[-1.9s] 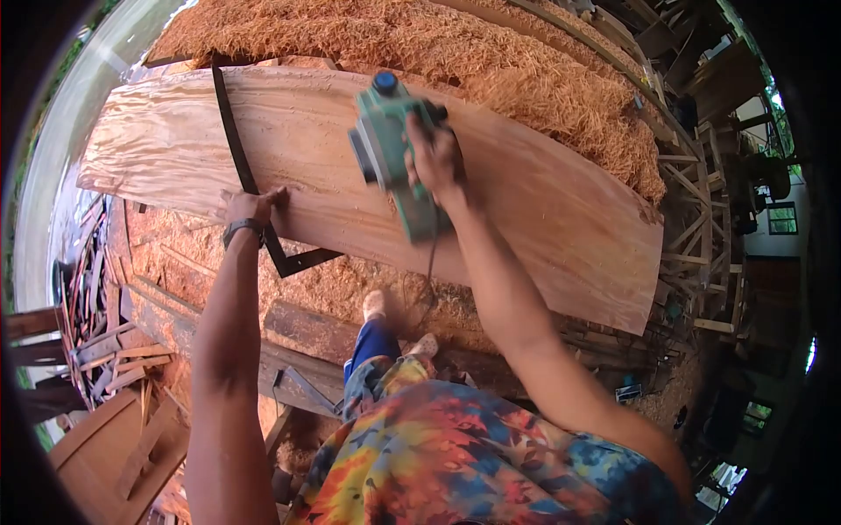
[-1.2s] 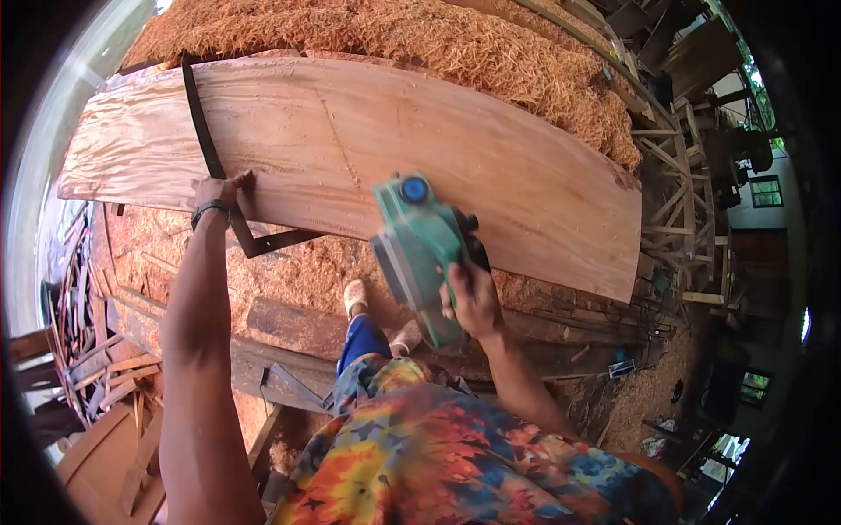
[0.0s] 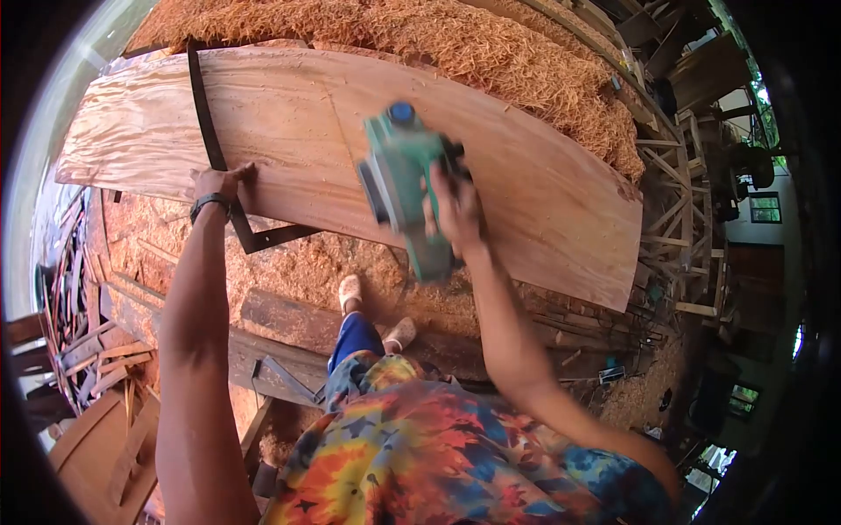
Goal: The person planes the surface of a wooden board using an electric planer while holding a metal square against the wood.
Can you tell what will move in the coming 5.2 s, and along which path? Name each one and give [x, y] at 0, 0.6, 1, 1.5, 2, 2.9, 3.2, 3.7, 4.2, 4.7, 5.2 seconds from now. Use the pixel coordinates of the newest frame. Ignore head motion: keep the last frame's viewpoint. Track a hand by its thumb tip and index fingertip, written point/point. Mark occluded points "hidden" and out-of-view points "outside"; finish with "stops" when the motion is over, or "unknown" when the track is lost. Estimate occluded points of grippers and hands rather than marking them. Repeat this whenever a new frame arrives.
green electric planer: [413, 184] [426, 215] [398, 88] [429, 217] [443, 202] [375, 244] [344, 197] [283, 72] [345, 225] [308, 135] [293, 73]
right hand: [436, 166]/[425, 189] [461, 225]/[444, 236] [422, 52]/[410, 79] [466, 211]/[448, 227] [483, 202]/[459, 212] [403, 251]/[388, 261] [363, 189]/[356, 211] [281, 27]/[289, 58] [362, 227]/[359, 241] [322, 111]/[324, 141] [292, 31]/[299, 60]

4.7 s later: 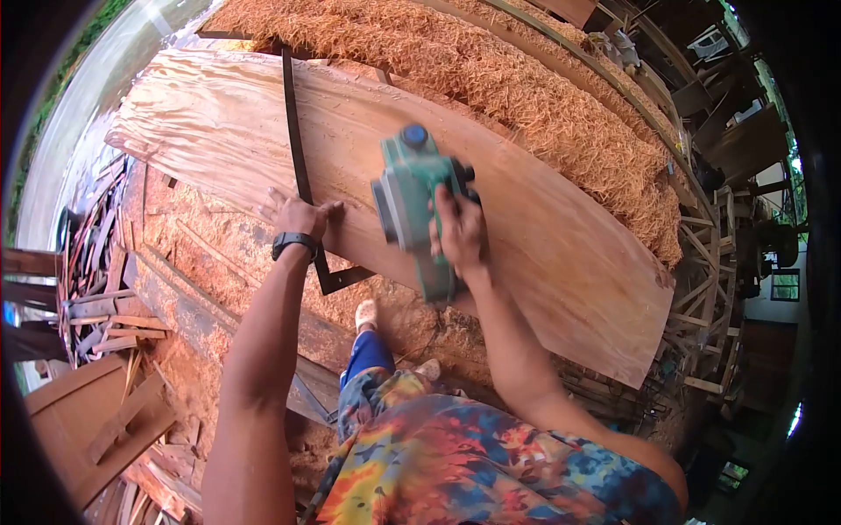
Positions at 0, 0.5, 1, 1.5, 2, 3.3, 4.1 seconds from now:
green electric planer: [420, 203] [406, 128] [458, 309] [419, 147] [437, 228] [465, 284] [461, 194]
right hand: [442, 187]/[432, 211] [416, 84]/[412, 113] [480, 329]/[465, 326] [432, 115]/[425, 142] [460, 202]/[444, 224] [483, 283]/[470, 294] [485, 180]/[470, 201]

